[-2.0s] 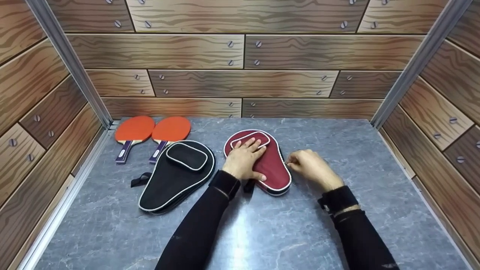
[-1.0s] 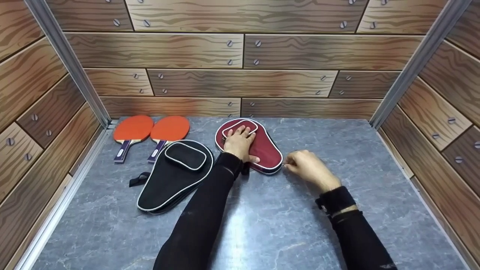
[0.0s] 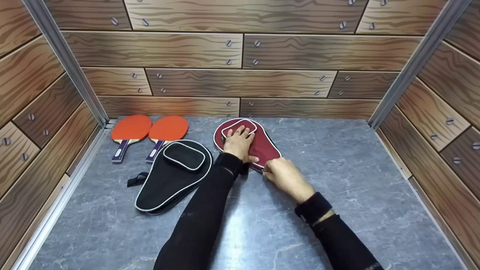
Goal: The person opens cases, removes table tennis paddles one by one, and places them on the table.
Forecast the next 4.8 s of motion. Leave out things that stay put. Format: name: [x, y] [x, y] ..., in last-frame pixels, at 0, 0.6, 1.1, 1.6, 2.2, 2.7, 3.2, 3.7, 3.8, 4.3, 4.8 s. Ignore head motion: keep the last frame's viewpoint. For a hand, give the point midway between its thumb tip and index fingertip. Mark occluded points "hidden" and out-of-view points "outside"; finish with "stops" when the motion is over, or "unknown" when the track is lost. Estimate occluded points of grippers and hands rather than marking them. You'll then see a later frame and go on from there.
red paddle case with white piping: [250, 145] [250, 146] [254, 153] [255, 160] [253, 160] [252, 154] [243, 158] [237, 165] [236, 165] [231, 162] [230, 165]
left hand: [262, 150] [263, 153] [264, 163] [267, 173] [269, 181] [268, 177] [253, 167] [238, 171] [237, 172] [231, 175] [224, 178]
right hand: [272, 178] [273, 171] [289, 162] [292, 162] [294, 162] [292, 163] [288, 164] [280, 168] [279, 169] [272, 176] [268, 182]

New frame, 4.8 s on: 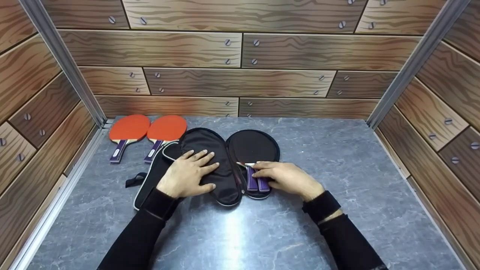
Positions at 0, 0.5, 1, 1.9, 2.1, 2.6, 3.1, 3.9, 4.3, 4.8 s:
black table tennis paddle with purple handle: [253, 151] [255, 152] [258, 147] [262, 140] [267, 137] [283, 130] [305, 126] [331, 125] [339, 127] [341, 127]
right hand: [268, 182] [267, 182] [269, 171] [288, 149] [292, 147] [308, 141] [327, 136] [351, 132] [358, 133] [362, 138]

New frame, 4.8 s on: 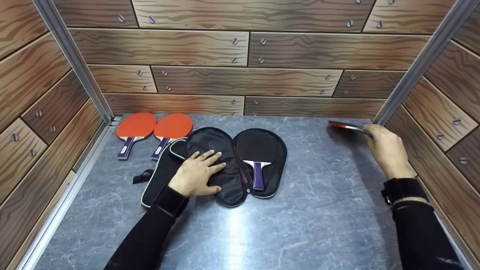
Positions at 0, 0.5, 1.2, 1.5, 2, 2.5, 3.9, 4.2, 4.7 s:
black table tennis paddle with purple handle: [348, 126] [353, 126] [358, 129] [358, 132] stops
right hand: [369, 138] [375, 141] [371, 147] [370, 157] [374, 161] [374, 161] [318, 151] [306, 156] [290, 162]

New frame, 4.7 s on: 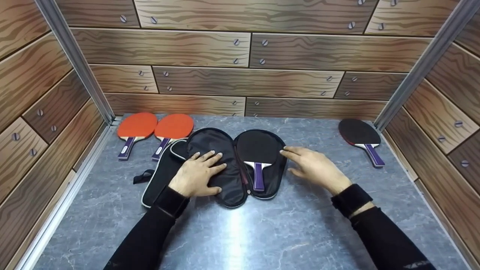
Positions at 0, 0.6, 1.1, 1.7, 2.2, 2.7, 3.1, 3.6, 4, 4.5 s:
black table tennis paddle with purple handle: [257, 151] [257, 151] [257, 151] [257, 150] [258, 149] [258, 146] [258, 141] [261, 136] [266, 133] [283, 126]
right hand: [291, 164] [275, 175] [265, 185] [263, 189] [268, 184] [269, 176] [270, 162] [281, 149] [289, 145] [307, 137]

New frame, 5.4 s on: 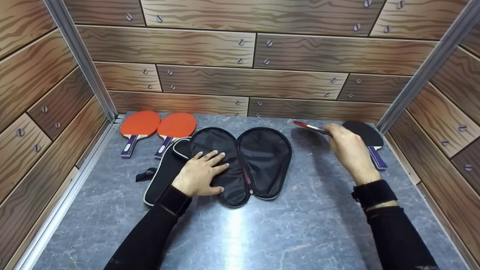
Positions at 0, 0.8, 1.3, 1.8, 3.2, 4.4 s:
black table tennis paddle with purple handle: [312, 127] [319, 128] [320, 131] [323, 134] stops
right hand: [331, 137] [332, 145] [333, 152] [339, 155] [298, 163] [284, 178]

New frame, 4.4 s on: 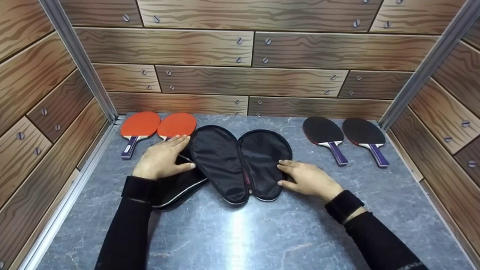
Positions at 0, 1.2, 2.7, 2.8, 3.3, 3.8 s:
red paddle case with white piping: [241, 164] [250, 160] [266, 163] [267, 163] [265, 165] hidden
left hand: [201, 154] [234, 132] [283, 144] [284, 146] [282, 149] unknown
right hand: [285, 177] [285, 177] [298, 178] [300, 176] [295, 177] unknown

